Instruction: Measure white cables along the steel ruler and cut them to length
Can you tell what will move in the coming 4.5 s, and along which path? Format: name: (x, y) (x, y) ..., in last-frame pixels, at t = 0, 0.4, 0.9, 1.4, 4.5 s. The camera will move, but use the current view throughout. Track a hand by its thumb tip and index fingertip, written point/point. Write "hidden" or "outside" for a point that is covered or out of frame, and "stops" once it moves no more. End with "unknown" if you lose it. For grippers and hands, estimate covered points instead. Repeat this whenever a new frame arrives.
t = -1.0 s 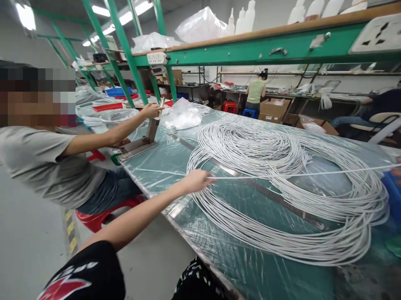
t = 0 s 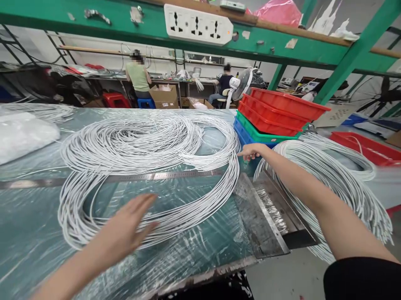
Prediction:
bundle of white cables: (171, 224) (167, 226) (168, 232) (169, 233) hidden
left hand: (148, 222)/(152, 197) (183, 232)/(187, 215) (189, 232)/(191, 218) (191, 228)/(190, 220) unknown

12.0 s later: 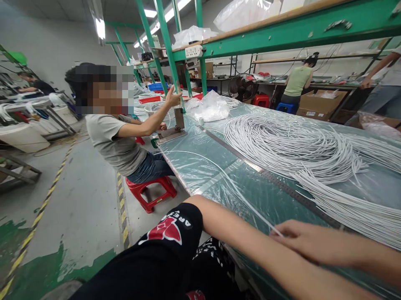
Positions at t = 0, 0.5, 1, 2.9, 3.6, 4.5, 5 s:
single white cable: (222, 172) (253, 166) (285, 147) (251, 178) (249, 179) (269, 200) (261, 194)
single white cable: hidden hidden hidden (226, 178) (225, 187) (223, 189) (226, 196)

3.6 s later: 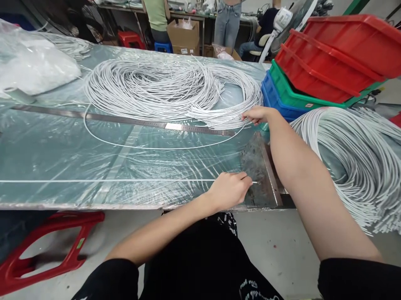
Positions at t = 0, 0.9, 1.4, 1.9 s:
single white cable: (157, 148) (184, 153) (175, 153) (167, 153)
single white cable: (116, 180) (126, 181) (137, 183) (121, 180)
left hand: (249, 183)/(243, 188) (249, 192)/(253, 192) (252, 195)/(258, 196) (248, 192)/(244, 189)
right hand: (239, 117)/(242, 120) (235, 122)/(239, 129) unknown

